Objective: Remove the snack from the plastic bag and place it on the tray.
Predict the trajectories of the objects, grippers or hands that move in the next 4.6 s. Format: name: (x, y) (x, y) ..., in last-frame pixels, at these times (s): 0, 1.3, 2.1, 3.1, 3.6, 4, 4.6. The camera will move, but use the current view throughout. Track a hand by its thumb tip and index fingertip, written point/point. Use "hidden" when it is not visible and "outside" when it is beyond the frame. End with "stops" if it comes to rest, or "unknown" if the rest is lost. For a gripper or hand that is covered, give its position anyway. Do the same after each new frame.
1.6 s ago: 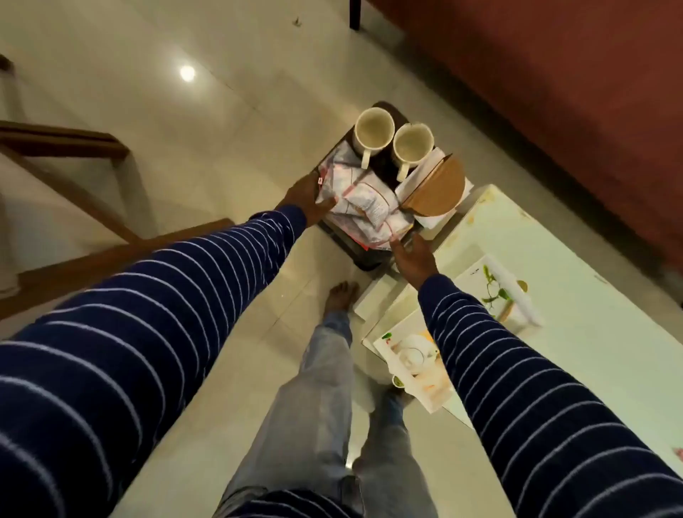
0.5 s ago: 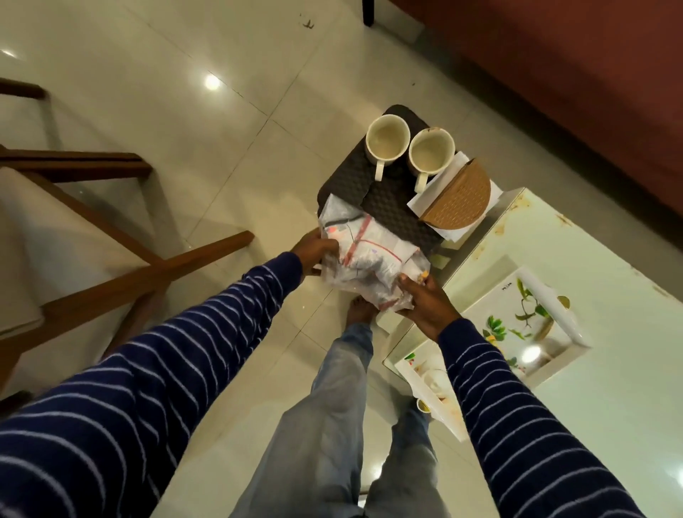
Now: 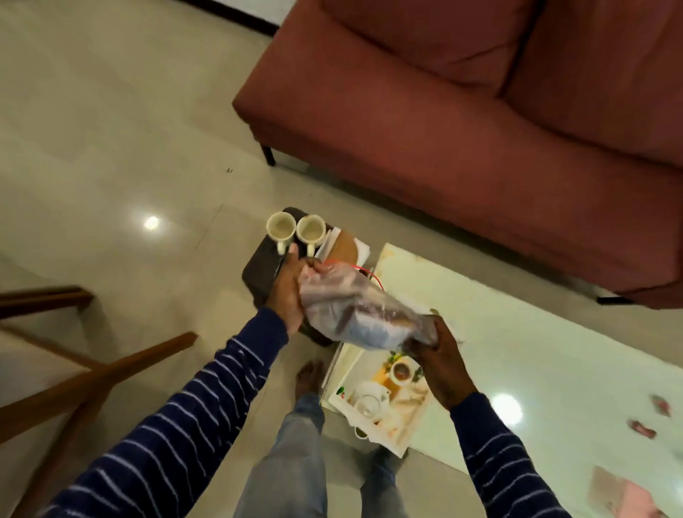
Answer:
clear zip bag with red seal: (361, 310) outside outside outside outside outside outside
left hand: (302, 248)/(330, 260) outside outside outside unknown
right hand: (403, 342)/(409, 325) outside outside unknown

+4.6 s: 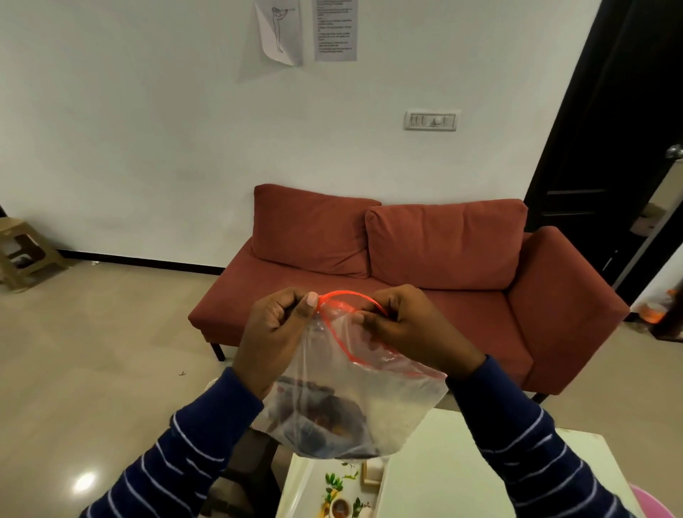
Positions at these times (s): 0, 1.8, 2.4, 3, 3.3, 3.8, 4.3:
clear zip bag with red seal: (344, 387) (351, 485) (349, 475) (312, 455) (322, 427) (296, 459) (287, 493)
black salted peanuts packet: hidden hidden hidden (324, 456) (316, 462) (330, 446) (347, 440)
left hand: (314, 293)/(324, 309) (321, 474)/(331, 431) (330, 481)/(340, 428) (294, 469)/(298, 427) (315, 467)/(305, 426) (289, 493)/(291, 451) (273, 514)/(277, 490)
right hand: (352, 315)/(365, 335) (315, 497)/(312, 483) (315, 487)/(314, 467) (359, 465)/(326, 440) (331, 471)/(313, 435) (340, 439)/(341, 427) (354, 443)/(352, 432)

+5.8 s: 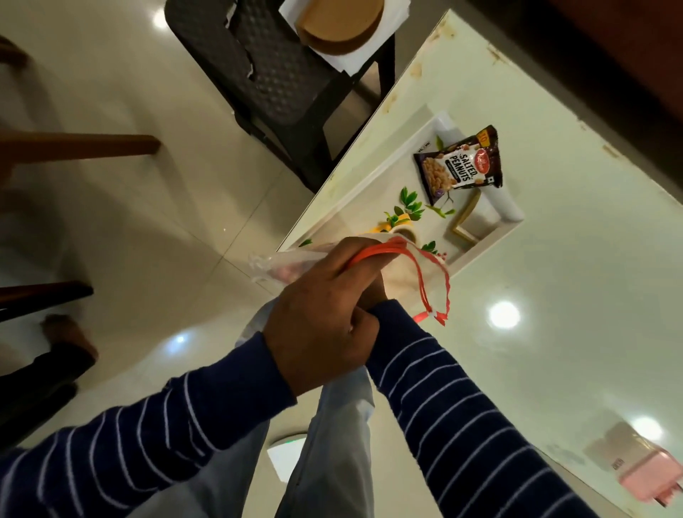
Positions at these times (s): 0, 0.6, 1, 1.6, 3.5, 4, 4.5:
clear zip bag with red seal: (357, 269) (382, 250) (376, 252) (370, 258) (335, 277) (382, 317) (384, 337)
red and yellow aloo bhujia packet: hidden (378, 268) (535, 273) (502, 230) (494, 205) stops
red and yellow aloo bhujia packet: hidden hidden hidden hidden hidden (391, 321) (492, 255)
left hand: (362, 306)/(395, 241) (339, 261)/(367, 199) (324, 255)/(357, 204) (314, 258)/(346, 223) (378, 324)/(405, 294) (369, 285)/(392, 250) (339, 313)/(344, 328)

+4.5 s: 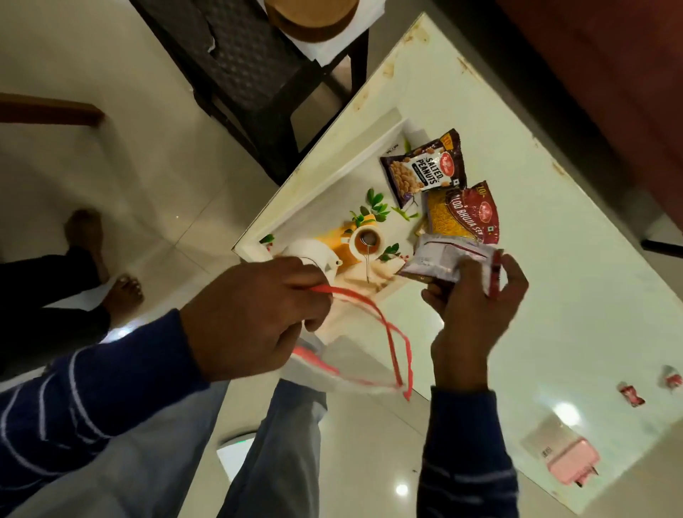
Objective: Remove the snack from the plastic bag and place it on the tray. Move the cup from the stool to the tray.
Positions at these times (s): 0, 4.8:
red and yellow aloo bhujia packet: (454, 263) (421, 222)

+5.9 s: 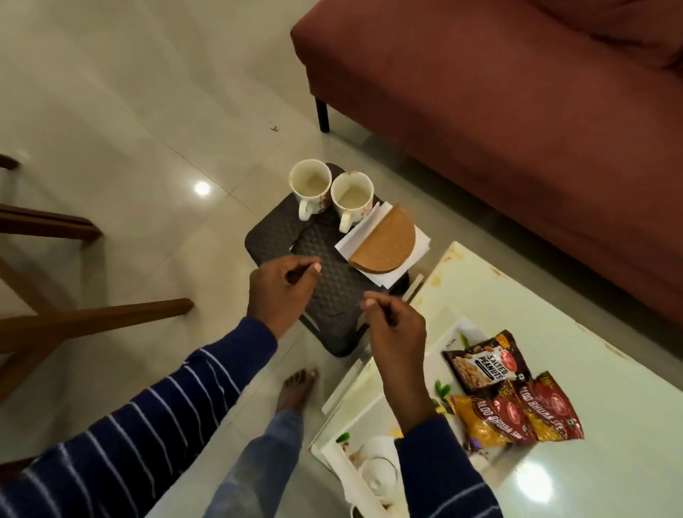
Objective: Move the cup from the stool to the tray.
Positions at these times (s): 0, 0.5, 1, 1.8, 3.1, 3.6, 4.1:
cream mug with red pattern: (311, 184) (311, 184) (312, 184) (303, 185) (380, 452) (367, 461) (375, 461)
cream patterned mug with stained rim: (352, 195) (352, 195) (354, 195) (354, 192) outside outside outside
left hand: (316, 264)/(316, 255) (308, 213)/(301, 210) (309, 205)/(306, 213) (296, 202)/(304, 205) (356, 478)/(364, 489) (347, 488)/(349, 494) (350, 487)/(350, 496)
right hand: (370, 302)/(363, 294) (340, 218)/(341, 221) (341, 212)/(335, 220) (341, 214)/(338, 218) outside outside outside

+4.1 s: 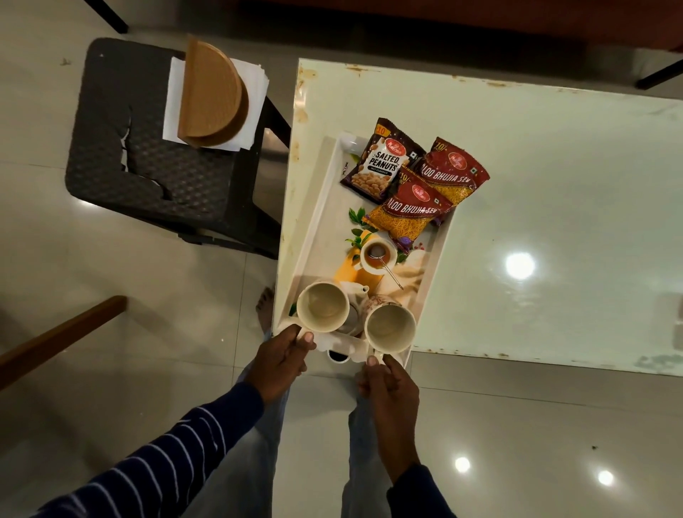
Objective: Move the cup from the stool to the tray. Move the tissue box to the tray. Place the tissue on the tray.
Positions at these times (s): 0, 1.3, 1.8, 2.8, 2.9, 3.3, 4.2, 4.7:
brown semicircular tissue holder: (211, 93) (211, 89) (143, 81) (374, 250) (375, 255) (375, 263) (350, 259) (350, 259)
left hand: (307, 338)/(312, 344) (188, 110)/(185, 113) (141, 106)/(79, 44) (351, 260)/(358, 227) (350, 263)/(357, 231) (343, 268)/(352, 236) (186, 111)/(158, 106) (178, 106)/(172, 107)
right hand: (378, 366)/(374, 363) (217, 101)/(223, 115) (170, 97)/(178, 99) (394, 272)/(410, 242) (392, 277)/(408, 246) (388, 281)/(402, 250) (232, 94)/(254, 106) (226, 99)/(245, 92)

